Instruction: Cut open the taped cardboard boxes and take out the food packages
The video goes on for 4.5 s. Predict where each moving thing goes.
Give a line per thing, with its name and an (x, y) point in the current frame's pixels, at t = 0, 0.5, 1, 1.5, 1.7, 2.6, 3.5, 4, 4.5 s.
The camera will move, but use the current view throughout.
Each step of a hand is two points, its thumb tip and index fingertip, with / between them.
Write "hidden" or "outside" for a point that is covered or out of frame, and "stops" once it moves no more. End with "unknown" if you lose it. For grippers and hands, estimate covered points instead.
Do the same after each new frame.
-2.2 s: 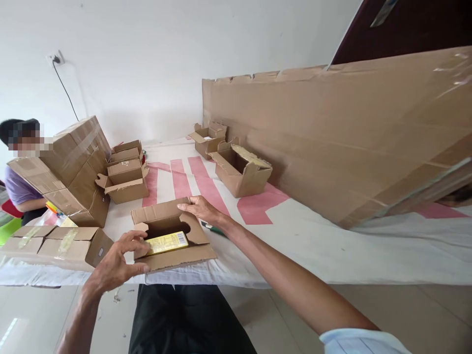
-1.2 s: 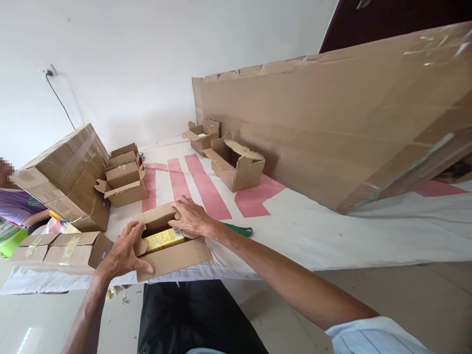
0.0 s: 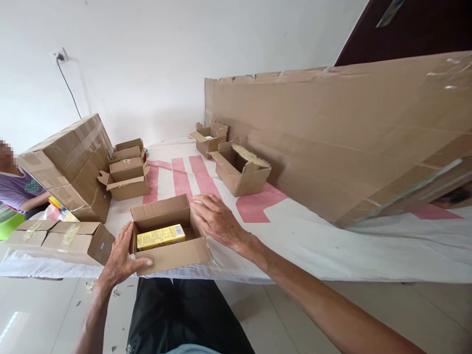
yellow snack box: (160, 237) (157, 239) (161, 229) (146, 206) (144, 200) (139, 188) (140, 189) (137, 185) (137, 140)
left hand: (151, 258)/(135, 221) (153, 261)/(136, 224) (150, 258)/(135, 225) (139, 227)/(127, 198) (136, 219)/(125, 192) (135, 204)/(132, 195) (137, 205)/(133, 197) (134, 200)/(130, 191) (117, 173)/(106, 147)
right hand: (193, 215)/(184, 211) (177, 237)/(174, 234) (175, 221)/(169, 214) (160, 188)/(161, 183) (158, 180)/(163, 176) (152, 194)/(152, 176) (151, 195)/(151, 178) (151, 190)/(149, 171) (153, 163)/(150, 131)

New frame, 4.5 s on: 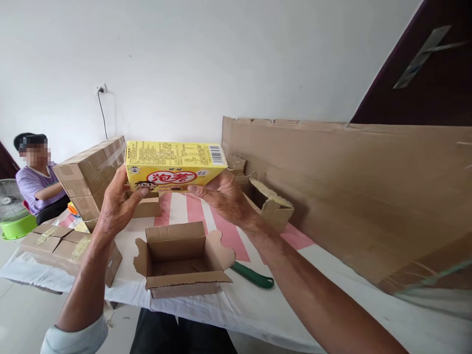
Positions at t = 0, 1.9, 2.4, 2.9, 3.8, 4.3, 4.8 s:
small brown cardboard box: (182, 261) (182, 261) (182, 261) (183, 261) (141, 209) (140, 200) (142, 197)
yellow snack box: (175, 165) (146, 208) (146, 203) (154, 202) hidden hidden hidden
open brown cardboard box: (146, 205) (146, 205) (146, 205) (146, 205) (147, 182) (147, 176) (146, 174)
left hand: (149, 190)/(142, 166) (149, 213)/(147, 218) (152, 208)/(150, 210) (195, 308)/(193, 263) (140, 226)/(144, 215) (140, 205)/(141, 205) (141, 201)/(142, 200)

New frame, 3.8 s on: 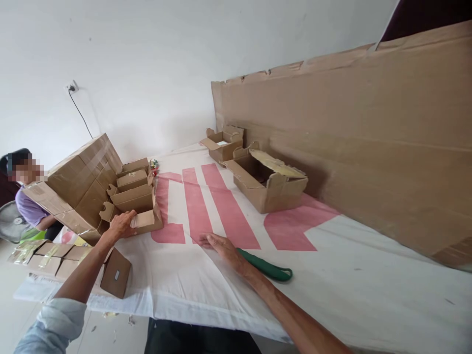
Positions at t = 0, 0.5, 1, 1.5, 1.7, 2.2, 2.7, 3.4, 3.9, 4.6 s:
small brown cardboard box: (135, 212) (134, 203) (135, 198) (135, 195) (133, 196) (135, 190) (138, 184) (138, 192) stops
small brown cardboard box: (105, 269) (105, 269) (105, 269) (105, 269) (105, 269) (105, 269) (105, 269) (105, 269) (104, 276) (154, 272)
green-handled knife: (262, 265) (262, 265) (262, 265) (262, 265) (262, 265) (262, 265) (262, 265) (262, 265) (251, 265) (219, 251)
open brown cardboard box: (133, 184) (134, 176) (134, 174) (134, 171) (133, 172) (133, 169) (136, 164) (136, 171) stops
left hand: (134, 233)/(137, 220) (131, 210)/(133, 208) (132, 205)/(134, 203) (133, 202)/(134, 199) (133, 204)/(133, 199) (132, 197)/(134, 194) (135, 189)/(136, 186) (127, 198)/(126, 185) (87, 287)/(98, 249) (142, 265)/(136, 244)
right hand: (207, 234)/(197, 240) (205, 234)/(195, 239) (205, 235)/(196, 241) (204, 237)/(197, 243) (203, 238)/(197, 244) (203, 238)/(197, 245) (203, 242)/(196, 245) (203, 253)/(199, 248) (251, 274)/(251, 262) (218, 258)/(221, 255)

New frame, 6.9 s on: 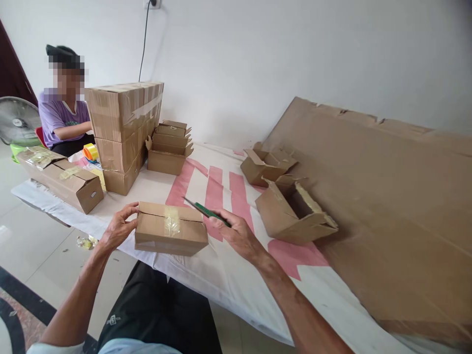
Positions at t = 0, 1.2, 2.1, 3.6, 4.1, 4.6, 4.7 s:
small brown cardboard box: (170, 229) (170, 231) (169, 227) (175, 228) (176, 235) (179, 242) (178, 242)
green-handled knife: (207, 211) (176, 208) (236, 204) (265, 261) stops
green and white drink carton: hidden hidden hidden (177, 235) (177, 235) (168, 239) (170, 235)
left hand: (145, 219)/(146, 214) (143, 220)/(146, 215) (145, 217)/(146, 210) (145, 214)/(144, 194) (155, 251)/(148, 209) (161, 266)/(151, 222) (161, 266)/(150, 222)
right hand: (209, 216)/(205, 219) (181, 209)/(184, 219) (241, 210)/(233, 214) (226, 227)/(220, 213) (215, 226)/(207, 231) (173, 240)/(176, 242) unknown

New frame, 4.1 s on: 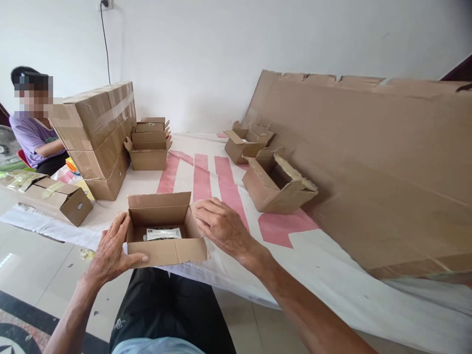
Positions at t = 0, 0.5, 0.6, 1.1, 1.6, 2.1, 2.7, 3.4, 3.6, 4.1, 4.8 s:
green and white drink carton: (163, 234) (158, 238) (158, 234) (159, 210) (150, 184) (148, 164) (152, 174) (152, 163) (152, 162) (153, 161) (155, 151)
left hand: (145, 252)/(132, 213) (151, 266)/(138, 225) (152, 266)/(137, 226) (144, 247)/(133, 214) (156, 203)/(150, 173) (156, 183)/(150, 159) (156, 194)/(155, 167) (155, 182)/(154, 155) (155, 182)/(154, 154) (154, 179)/(156, 155) (157, 172)/(156, 145)
right hand: (195, 217)/(190, 223) (164, 238)/(167, 239) unknown

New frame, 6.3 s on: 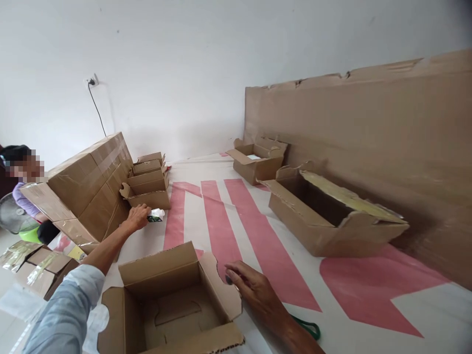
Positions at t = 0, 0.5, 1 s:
left hand: (148, 222)/(151, 216) (150, 215)/(150, 210) (142, 214)/(142, 212)

